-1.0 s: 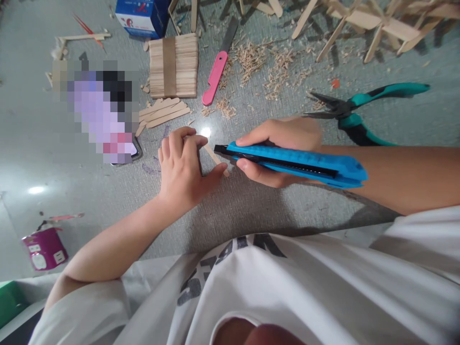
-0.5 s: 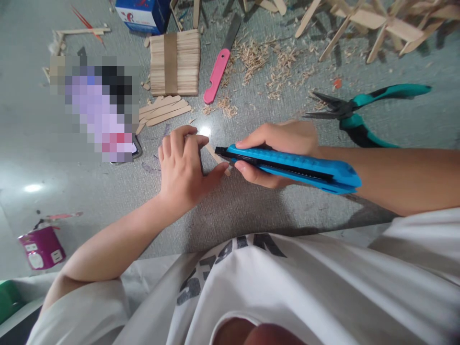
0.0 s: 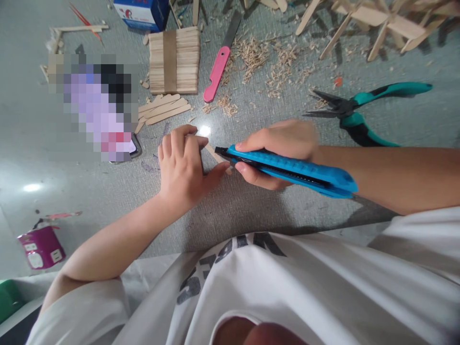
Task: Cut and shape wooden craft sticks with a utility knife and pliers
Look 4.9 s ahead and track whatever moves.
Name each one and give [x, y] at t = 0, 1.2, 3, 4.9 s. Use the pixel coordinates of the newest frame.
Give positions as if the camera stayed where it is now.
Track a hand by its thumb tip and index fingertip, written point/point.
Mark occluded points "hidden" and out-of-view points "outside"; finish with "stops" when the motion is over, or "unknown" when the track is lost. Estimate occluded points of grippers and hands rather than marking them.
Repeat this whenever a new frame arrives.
blue utility knife: [287, 169] [309, 159] [304, 155] hidden
wooden craft stick: [216, 155] [221, 154] [208, 147] [208, 143]
left hand: [234, 167]/[205, 145] [235, 194]/[235, 162] [225, 157]/[219, 166] [217, 155]/[216, 157]
right hand: [239, 166]/[228, 156] [244, 156]/[243, 157] [248, 173]/[250, 144] unknown

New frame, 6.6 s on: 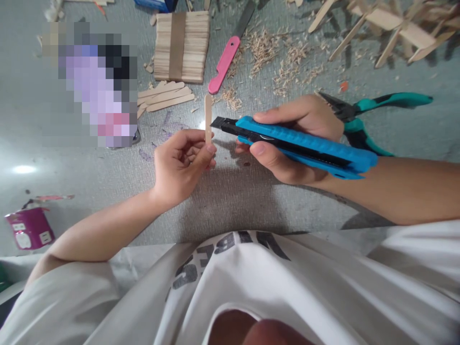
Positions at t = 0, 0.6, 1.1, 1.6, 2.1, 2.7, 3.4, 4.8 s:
blue utility knife: [295, 145] [292, 149] [296, 143] [304, 132] [327, 139] [293, 160] [277, 176] hidden
wooden craft stick: [208, 127] [211, 122] [215, 135] [223, 157] [217, 147] [218, 147] [218, 149] [206, 126]
left hand: [222, 144]/[213, 143] [223, 141]/[213, 141] [216, 150]/[209, 132] [221, 165]/[215, 156] [229, 167]/[218, 136] [232, 164]/[211, 133] [229, 159]/[215, 135] [220, 138]/[210, 148]
right hand: [247, 148]/[251, 125] [243, 154]/[243, 132] [247, 148]/[253, 122] [253, 128]/[255, 112] [255, 138]/[254, 136] [241, 154]/[240, 149] [234, 157]/[232, 160] unknown

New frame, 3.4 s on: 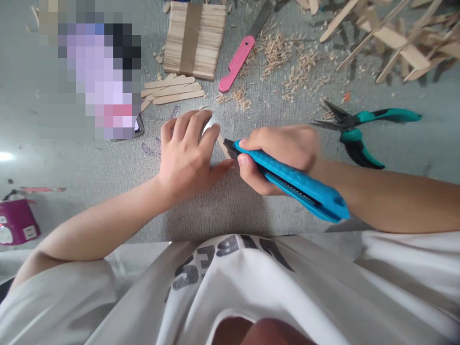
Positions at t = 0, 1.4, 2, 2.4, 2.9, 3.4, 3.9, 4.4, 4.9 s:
blue utility knife: [286, 178] hidden [303, 157] [301, 155] [305, 153] [303, 151] [303, 153] [319, 149] [326, 154]
wooden craft stick: [224, 148] [219, 124] [220, 123] [220, 124] [221, 121] [220, 118] [219, 118] [225, 143] [207, 144]
left hand: [235, 159]/[221, 134] [235, 137]/[219, 146] [233, 139]/[219, 147] [233, 138]/[218, 145] [231, 134]/[219, 142] [230, 136]/[219, 140] [230, 139]/[221, 138] [214, 143]/[221, 149] [217, 155]/[207, 133]

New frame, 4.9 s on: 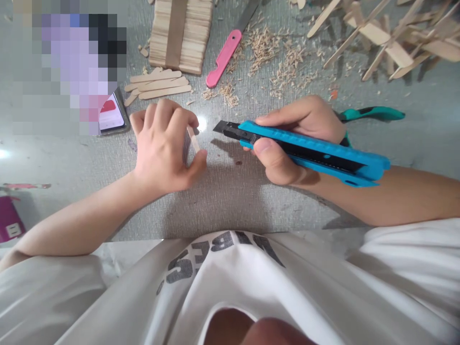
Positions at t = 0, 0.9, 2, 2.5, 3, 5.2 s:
blue utility knife: [302, 150] [265, 162] [248, 174] [268, 159] [253, 164] [278, 138]
wooden craft stick: [194, 141] [205, 145] [205, 145] [202, 121] [190, 110] [197, 114]
left hand: [205, 153]/[194, 130] [220, 159]/[198, 128] [217, 151]/[199, 132] [226, 160]/[179, 89] [210, 132]/[202, 142] [214, 135]/[205, 118]
right hand: [251, 150]/[254, 132] [221, 159]/[224, 149] [210, 162]/[210, 163] [231, 150]/[232, 135] [221, 164]/[224, 142] [243, 139]/[250, 112]

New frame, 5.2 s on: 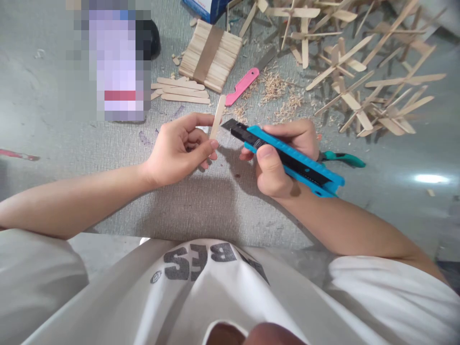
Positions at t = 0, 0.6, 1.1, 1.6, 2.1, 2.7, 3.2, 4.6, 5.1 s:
blue utility knife: [282, 158] [272, 166] [272, 174] [270, 180] [266, 182] [258, 193] [263, 191] [267, 181] [273, 187]
wooden craft stick: [216, 123] [218, 121] [216, 131] [211, 159] [212, 162] [213, 164] [210, 151] [210, 144] [213, 156]
left hand: [227, 144]/[220, 128] [221, 147]/[220, 126] [225, 152]/[210, 139] [206, 141]/[207, 143] [208, 148]/[205, 140] [208, 148]/[204, 143] [208, 130]/[207, 126] [225, 132]/[199, 148] [215, 151]/[212, 149]
right hand: [254, 153]/[263, 132] [242, 157]/[251, 140] [239, 164]/[248, 149] [229, 170]/[232, 165] [229, 171]/[229, 167] [224, 174]/[224, 174] [229, 179]/[231, 172] [240, 178]/[242, 159] [246, 187]/[253, 169]

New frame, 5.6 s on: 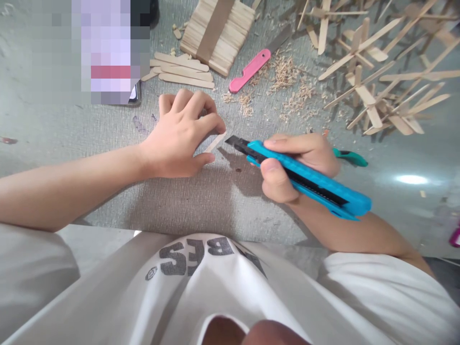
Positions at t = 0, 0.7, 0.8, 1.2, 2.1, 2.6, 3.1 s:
blue utility knife: [298, 176] [274, 176] [273, 178] [267, 185] [289, 161] [275, 174] [272, 180]
right hand: [256, 164]/[258, 147] [236, 163]/[236, 158] [237, 165]/[235, 161] [232, 169]/[230, 165] [248, 151]/[247, 147] [239, 162]/[236, 155] [237, 166]/[234, 160]

